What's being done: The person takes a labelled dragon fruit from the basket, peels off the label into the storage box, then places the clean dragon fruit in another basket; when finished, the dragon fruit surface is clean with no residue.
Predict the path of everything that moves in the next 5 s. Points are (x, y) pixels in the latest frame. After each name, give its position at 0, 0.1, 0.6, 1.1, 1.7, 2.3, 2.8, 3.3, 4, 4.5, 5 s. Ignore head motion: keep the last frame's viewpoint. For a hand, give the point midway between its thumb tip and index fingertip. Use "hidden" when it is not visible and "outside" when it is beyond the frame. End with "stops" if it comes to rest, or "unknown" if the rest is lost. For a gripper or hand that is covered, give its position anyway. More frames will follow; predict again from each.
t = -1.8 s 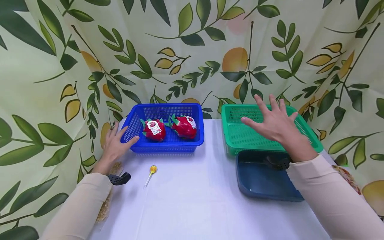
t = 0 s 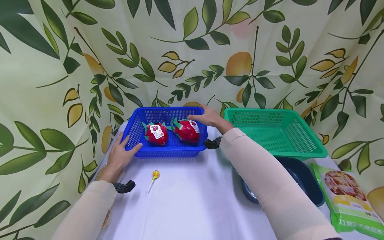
red dragon fruit: (187, 131) (187, 131) (186, 132) (185, 132) (183, 132) (183, 125) (194, 132) (200, 166) (201, 183) stops
white fruit label sticker: (194, 126) (194, 126) hidden hidden (185, 124) (185, 119) (203, 127) (215, 162) (212, 178) (209, 178) (209, 178)
right hand: (197, 111) (195, 111) (188, 116) (187, 125) (183, 128) (180, 121) (195, 127) (203, 163) (204, 181) (200, 182) (200, 182)

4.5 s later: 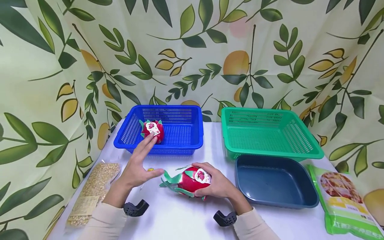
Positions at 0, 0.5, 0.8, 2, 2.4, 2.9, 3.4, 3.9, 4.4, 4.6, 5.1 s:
red dragon fruit: (192, 181) (191, 181) (192, 181) (194, 183) (196, 183) (195, 183) (196, 182) (196, 181) (197, 181) (204, 175) (254, 131)
white fruit label sticker: (202, 176) (202, 176) (201, 177) (206, 178) (238, 164) (251, 180) (249, 184) stops
left hand: (160, 155) (189, 176) (195, 180) (196, 183) (196, 184) (196, 184) (196, 184) (196, 183) (197, 182) (205, 175) (256, 130)
right hand: (194, 180) (193, 180) (192, 181) (204, 173) (239, 160) (254, 178) (249, 182) (285, 154) (311, 148) (311, 153) (312, 154)

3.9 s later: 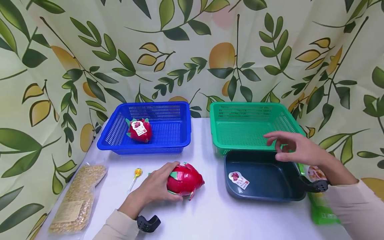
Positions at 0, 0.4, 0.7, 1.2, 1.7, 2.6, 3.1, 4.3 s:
red dragon fruit: (184, 180) (184, 180) (191, 173) (239, 126) (261, 134) (272, 137) (265, 137) (265, 137)
left hand: (183, 182) (185, 181) (192, 174) (242, 126) (265, 132) (271, 133) (268, 119) (132, 121)
right hand: (272, 148) (299, 141) (298, 146) (300, 147) unknown

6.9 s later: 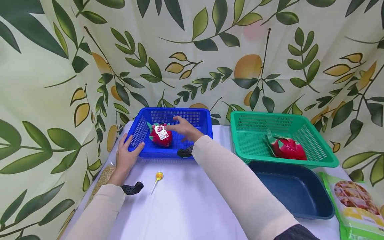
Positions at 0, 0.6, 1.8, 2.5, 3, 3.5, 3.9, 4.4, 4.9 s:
red dragon fruit: (161, 135) (161, 135) (169, 127) (202, 177) (205, 187) stops
white fruit label sticker: (161, 132) (160, 130) (173, 123) (213, 179) (214, 191) (213, 182) (212, 182) (212, 183) (217, 185)
left hand: (136, 139) (137, 139) (138, 139) (137, 139) (158, 149) (205, 184) stops
right hand: (169, 123) (163, 128) (173, 124) (210, 176) (212, 187) (213, 181) (213, 175) (206, 178) (215, 183)

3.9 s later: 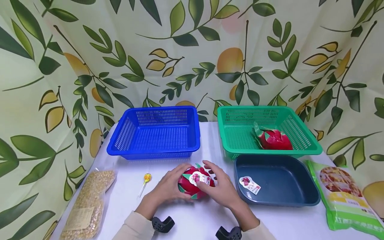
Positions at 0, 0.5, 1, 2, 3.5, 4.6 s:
red dragon fruit: (194, 182) (195, 184) (194, 184) (196, 182) (197, 182) (205, 172)
white fruit label sticker: (200, 179) (200, 180) (204, 181) (262, 179) (260, 176) (260, 176)
left hand: (195, 182) (194, 183) (195, 184) (195, 183) (195, 183) (202, 173)
right hand: (200, 172) (194, 176) (202, 179) (267, 179) (296, 145) (310, 144)

